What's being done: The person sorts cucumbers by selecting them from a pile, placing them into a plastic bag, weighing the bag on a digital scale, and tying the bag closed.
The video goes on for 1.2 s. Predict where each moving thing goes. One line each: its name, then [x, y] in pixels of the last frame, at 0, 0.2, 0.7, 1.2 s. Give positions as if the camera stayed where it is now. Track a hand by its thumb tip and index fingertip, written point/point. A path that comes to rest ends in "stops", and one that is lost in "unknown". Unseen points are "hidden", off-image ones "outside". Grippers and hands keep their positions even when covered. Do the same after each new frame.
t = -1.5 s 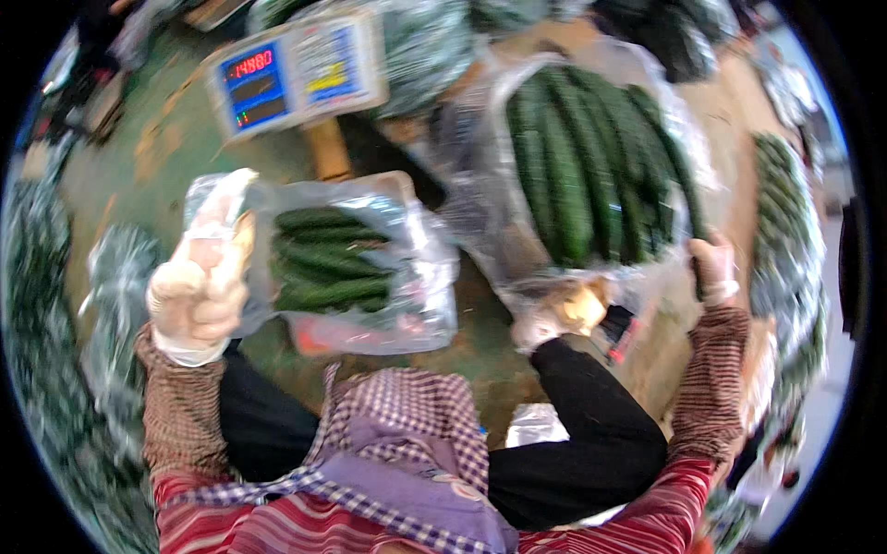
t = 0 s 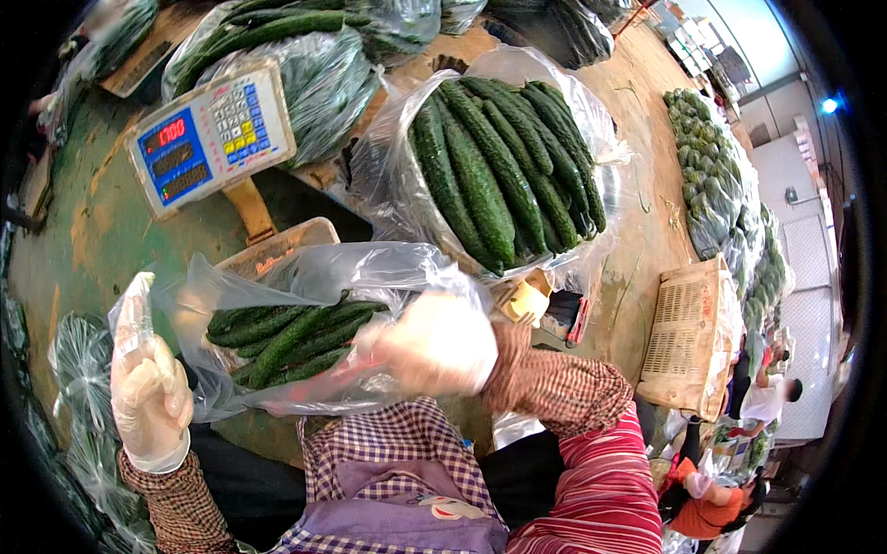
clear plastic bag: [326, 332] [335, 326] [314, 340] [255, 367]
long straight green cucumber: [500, 159] [496, 152] [511, 149] [364, 160]
left hand: [156, 358]/[140, 280] [175, 337]/[163, 259] [168, 364]/[147, 277] [159, 379]/[137, 295]
right hand: [400, 368]/[383, 344] [514, 205]/[533, 185] [548, 242]/[500, 222] [410, 367]/[354, 277]

